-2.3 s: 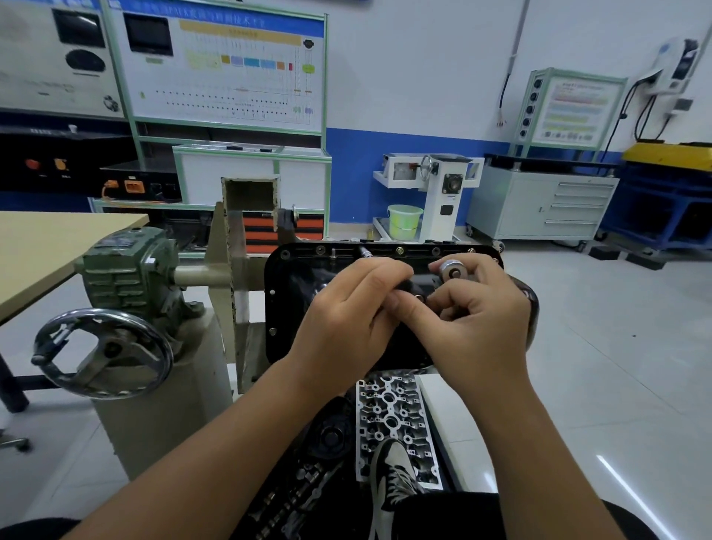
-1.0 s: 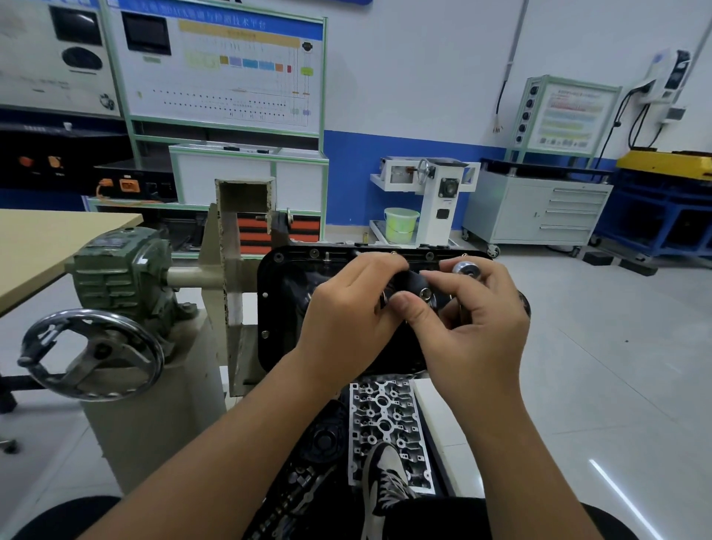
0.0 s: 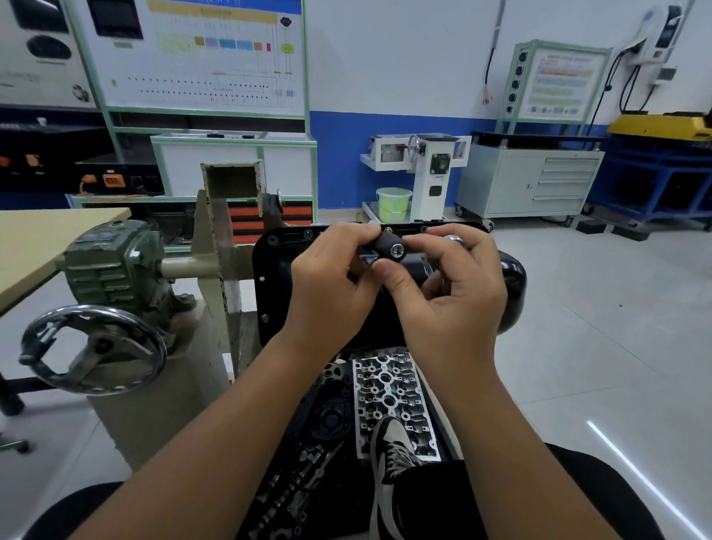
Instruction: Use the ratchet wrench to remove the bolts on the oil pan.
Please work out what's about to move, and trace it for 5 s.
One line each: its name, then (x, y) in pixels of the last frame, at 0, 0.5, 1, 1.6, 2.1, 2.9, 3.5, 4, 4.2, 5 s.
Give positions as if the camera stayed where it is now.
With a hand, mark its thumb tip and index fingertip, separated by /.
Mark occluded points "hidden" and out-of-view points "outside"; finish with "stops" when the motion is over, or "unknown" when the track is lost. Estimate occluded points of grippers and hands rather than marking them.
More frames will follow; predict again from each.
red-handled ratchet wrench: (453, 242) (411, 271) (404, 269) (413, 275) (432, 284) (445, 281) (449, 277) (453, 285) stops
black-handled socket driver: (388, 245) (374, 240) (351, 235) (379, 243) (394, 243) (399, 248) (407, 258) (416, 263) (414, 264) (422, 261)
left hand: (373, 250)/(368, 231) (367, 241)/(360, 230) (355, 238)/(356, 226) (371, 243)/(364, 229) (374, 251)/(371, 213) (378, 247)/(379, 229) (381, 249)/(387, 249) (389, 263)/(409, 242) (384, 262)/(401, 243) (395, 256)/(410, 240)
right hand: (388, 259)/(406, 239) (368, 251)/(387, 229) (342, 251)/(365, 230) (363, 251)/(385, 220) (387, 254)/(398, 227) (387, 242)/(414, 249) (390, 243)/(414, 255) (408, 255)/(422, 260) (407, 263)/(424, 263) (411, 258)/(426, 249)

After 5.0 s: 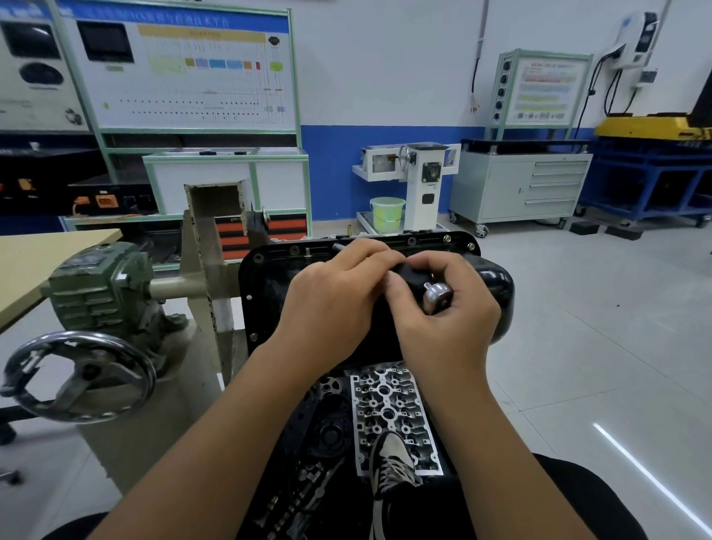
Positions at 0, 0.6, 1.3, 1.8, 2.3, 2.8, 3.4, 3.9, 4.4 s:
red-handled ratchet wrench: (436, 296) (431, 293) (457, 284) (472, 284) (470, 285) stops
black-handled socket driver: (406, 275) (387, 264) (409, 263) (420, 265) stops
left hand: (378, 271)/(394, 254) (313, 239)/(317, 237) (341, 241)/(360, 240) (338, 239)/(345, 241) (326, 241)/(321, 243) (332, 240)/(337, 241) stops
right hand: (394, 273)/(409, 263) (403, 284)/(400, 271) (423, 262)/(432, 256) (436, 261)/(445, 258) (433, 264)/(442, 261) stops

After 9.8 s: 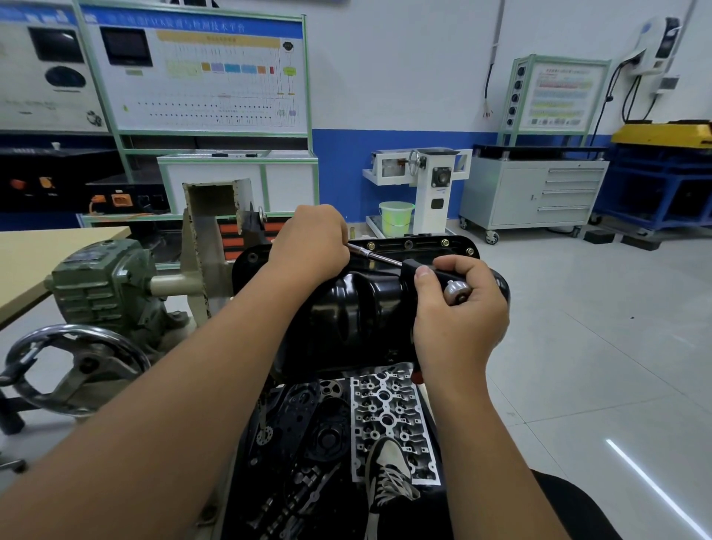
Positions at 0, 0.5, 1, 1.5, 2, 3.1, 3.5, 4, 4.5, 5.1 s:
red-handled ratchet wrench: (456, 294) (452, 294) (436, 300) (435, 297) (440, 298) (465, 344) (475, 353) (464, 346) (459, 349) (447, 345)
black-handled socket driver: (407, 266) (417, 266) (410, 269) (417, 265) (427, 273) (420, 270) (424, 278) (420, 277) (414, 275) (411, 272)
left hand: (329, 243)/(343, 249) (344, 243)/(344, 254) (349, 241)/(342, 255) (404, 264)/(418, 260) (411, 293)/(436, 255) (425, 269)/(409, 253) (426, 275)/(410, 259) (421, 277)/(414, 255) (413, 274)/(400, 262) (410, 274)/(409, 251)
right hand: (425, 268)/(432, 265) (431, 271)/(435, 260) (421, 280)/(421, 265) (418, 270)/(432, 246) (423, 277)/(432, 236) (466, 250)/(458, 224) (458, 268)/(454, 273) (447, 276)/(470, 213) (435, 280)/(451, 222) (432, 280)/(448, 233)

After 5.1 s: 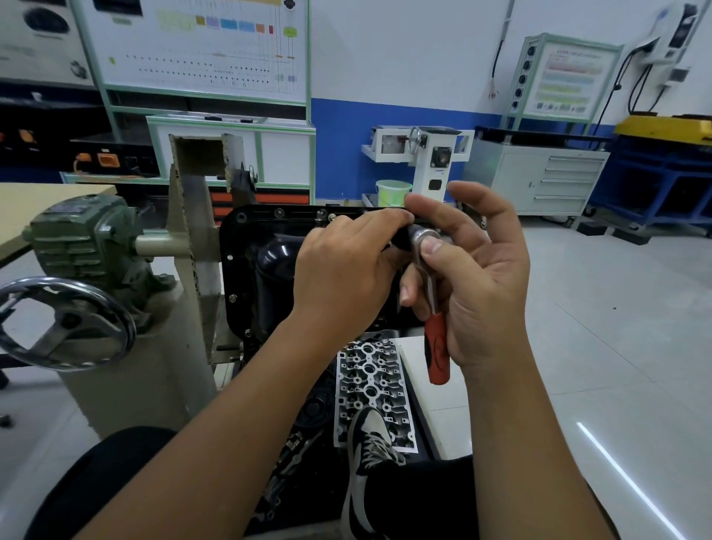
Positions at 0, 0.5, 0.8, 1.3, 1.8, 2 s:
red-handled ratchet wrench: (433, 308) (419, 280) (433, 260) (447, 283) (469, 260) (461, 255)
black-handled socket driver: (402, 235) (387, 215) (394, 224) (408, 235) (404, 238) (394, 229)
left hand: (400, 238)/(402, 216) (389, 225)/(393, 205) (411, 236)/(406, 209) (441, 238)/(436, 234) (440, 237)/(429, 236) (437, 225)/(423, 230)
right hand: (422, 242)/(442, 194) (391, 300)/(412, 255) (427, 266)/(420, 296) (423, 286)/(445, 319) (509, 192)/(473, 264) (507, 187)/(491, 241)

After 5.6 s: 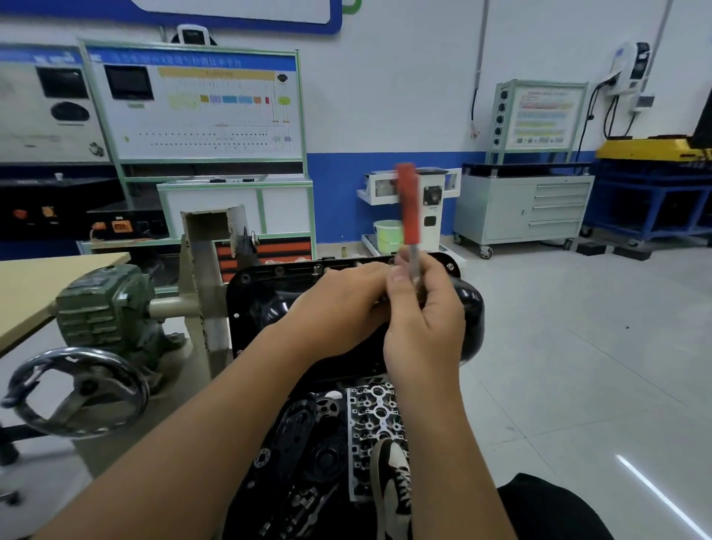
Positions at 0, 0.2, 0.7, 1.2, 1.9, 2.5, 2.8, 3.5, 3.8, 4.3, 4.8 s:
red-handled ratchet wrench: hidden (471, 269) (423, 248) (427, 235) (472, 281) (493, 269) (515, 293) (524, 301) (518, 303) (512, 303) (512, 304)
black-handled socket driver: hidden (395, 292) (392, 285) (391, 282) (392, 284) (404, 289) (421, 290) stops
left hand: (395, 298)/(407, 291) (383, 290)/(395, 269) (330, 235)/(355, 238) (341, 255)/(363, 261) (349, 266)/(379, 258) (342, 267)/(370, 273) (333, 265)/(366, 258) (348, 268)/(363, 270) (358, 263)/(360, 260) (359, 263)/(362, 259) (355, 262)/(367, 266)

